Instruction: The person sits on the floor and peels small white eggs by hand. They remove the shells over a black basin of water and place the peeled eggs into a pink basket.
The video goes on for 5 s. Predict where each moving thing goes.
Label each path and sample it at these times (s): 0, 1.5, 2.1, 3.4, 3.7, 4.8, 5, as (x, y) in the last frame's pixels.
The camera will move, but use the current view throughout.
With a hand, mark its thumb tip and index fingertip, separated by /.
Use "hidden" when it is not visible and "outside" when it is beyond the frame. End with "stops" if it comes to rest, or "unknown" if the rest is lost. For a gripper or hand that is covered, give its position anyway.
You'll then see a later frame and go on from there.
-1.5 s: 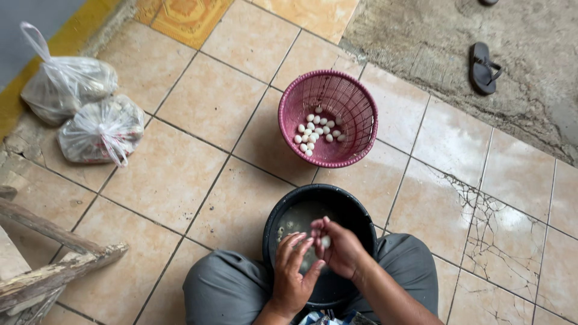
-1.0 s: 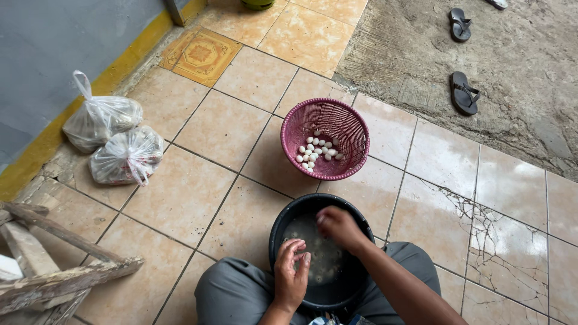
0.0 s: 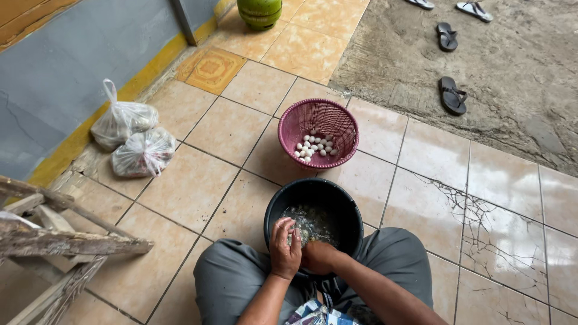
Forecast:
small speckled quail egg: hidden (320, 223) (315, 232) (322, 239) (322, 241) stops
left hand: (299, 223)/(295, 215) (317, 227)/(315, 214) (317, 239)/(314, 228) (325, 242)/(325, 232) (320, 242)/(324, 231) (319, 243)/(321, 229) (312, 241)/(319, 230)
right hand: (287, 264)/(290, 264) (321, 222)/(313, 216) (322, 233)/(323, 227) (329, 238)/(331, 231) (332, 234)/(331, 233) (330, 237)/(329, 235) (331, 239)/(329, 237)

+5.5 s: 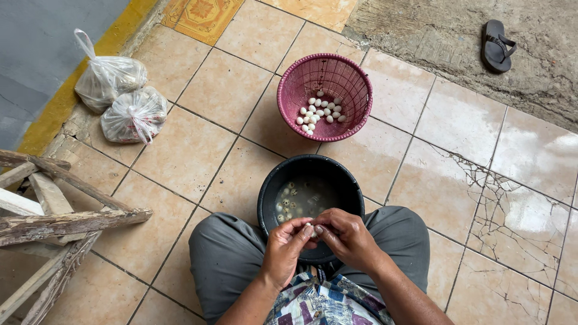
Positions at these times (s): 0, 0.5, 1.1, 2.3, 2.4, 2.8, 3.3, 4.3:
right hand: (317, 229)/(317, 223) (322, 218)/(324, 215) (320, 227)/(318, 219) (315, 236)/(316, 227) (316, 236)/(317, 228) (320, 235)/(321, 228) (321, 235)/(320, 227) (326, 225)/(323, 223)

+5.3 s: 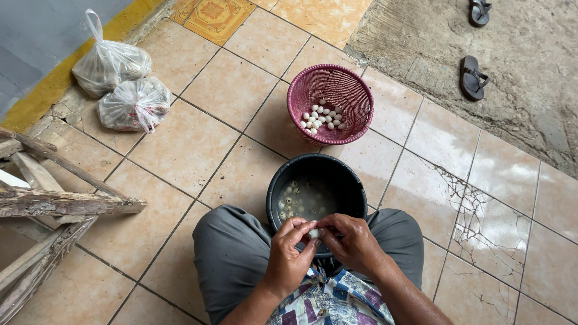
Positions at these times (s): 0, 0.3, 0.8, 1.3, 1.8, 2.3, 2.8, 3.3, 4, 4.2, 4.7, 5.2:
small speckled quail egg: (313, 233) (316, 235) (318, 220) (326, 223) (327, 218) (315, 221) (313, 219) (313, 225) (315, 221) (315, 219) (320, 225) (317, 222)
left hand: (319, 240)/(318, 222) (319, 243)/(318, 224) (315, 226)/(319, 212) (330, 229)/(330, 216) (329, 222)/(331, 208) (311, 219)/(316, 213) (313, 223)/(309, 216) (321, 228)/(314, 223) (310, 222)/(312, 214) (313, 223)/(310, 214) (319, 229)/(317, 220) (320, 229)/(319, 212)
right hand: (322, 232)/(320, 226) (323, 230)/(325, 225) (334, 213)/(334, 209) (336, 223)/(336, 216) (338, 220)/(340, 215) (338, 210)/(336, 206) (323, 221)/(322, 213) (319, 229)/(320, 219) (333, 221)/(333, 216) (326, 226)/(329, 218) (331, 223)/(333, 217) (336, 219)/(333, 216)

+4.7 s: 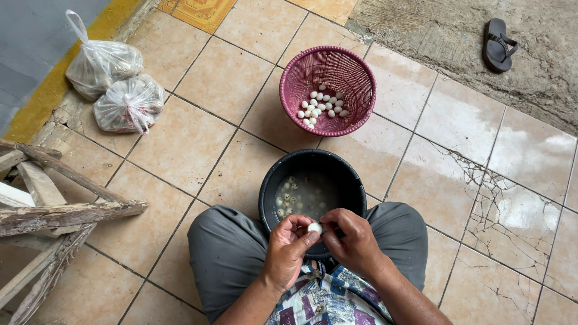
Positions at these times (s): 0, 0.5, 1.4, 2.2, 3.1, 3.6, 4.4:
left hand: (314, 233)/(311, 223) (315, 233)/(315, 213) (321, 239)/(320, 218) (302, 228)/(307, 214) (305, 229)/(309, 216) (316, 235)/(318, 217) (303, 231)/(312, 221)
right hand: (326, 227)/(327, 221) (333, 221)/(330, 217) (321, 229)/(323, 222) (335, 209)/(333, 206) (325, 224)/(324, 217) (320, 229)/(318, 222) (337, 211)/(333, 207)

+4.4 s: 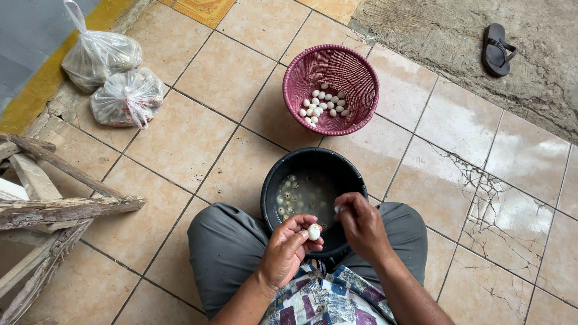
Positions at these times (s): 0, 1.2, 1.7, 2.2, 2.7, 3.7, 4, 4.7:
small speckled quail egg: (313, 232) (300, 212) (304, 211) (330, 180) hidden hidden hidden (333, 87)
left hand: (306, 231)/(315, 220) (295, 213)/(300, 208) (302, 210)/(303, 204) (304, 204)/(297, 190) (285, 197)/(285, 188) (302, 202)/(299, 192) (303, 204)/(300, 193) (296, 201)/(292, 190)
right hand: (340, 211)/(336, 207) (308, 225)/(308, 214) (325, 203)/(325, 187) (333, 160)/(324, 163) (302, 171)/(303, 165) (287, 219)/(290, 212) (283, 233)/(283, 230) (280, 224)/(280, 220)

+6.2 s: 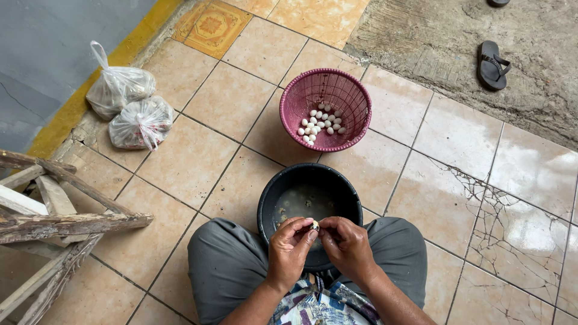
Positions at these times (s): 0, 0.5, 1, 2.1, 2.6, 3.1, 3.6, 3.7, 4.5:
small speckled quail egg: (314, 225) (310, 230) (309, 234) (313, 242) (312, 243) (315, 245) (311, 240) stops
left hand: (315, 232)/(315, 221) (311, 237)/(313, 222) (302, 234)/(311, 226) (308, 245)/(316, 233) (312, 244)/(317, 232) (313, 247)/(320, 237) (309, 241)/(314, 232) (303, 240)/(308, 227) (311, 243)/(311, 233)

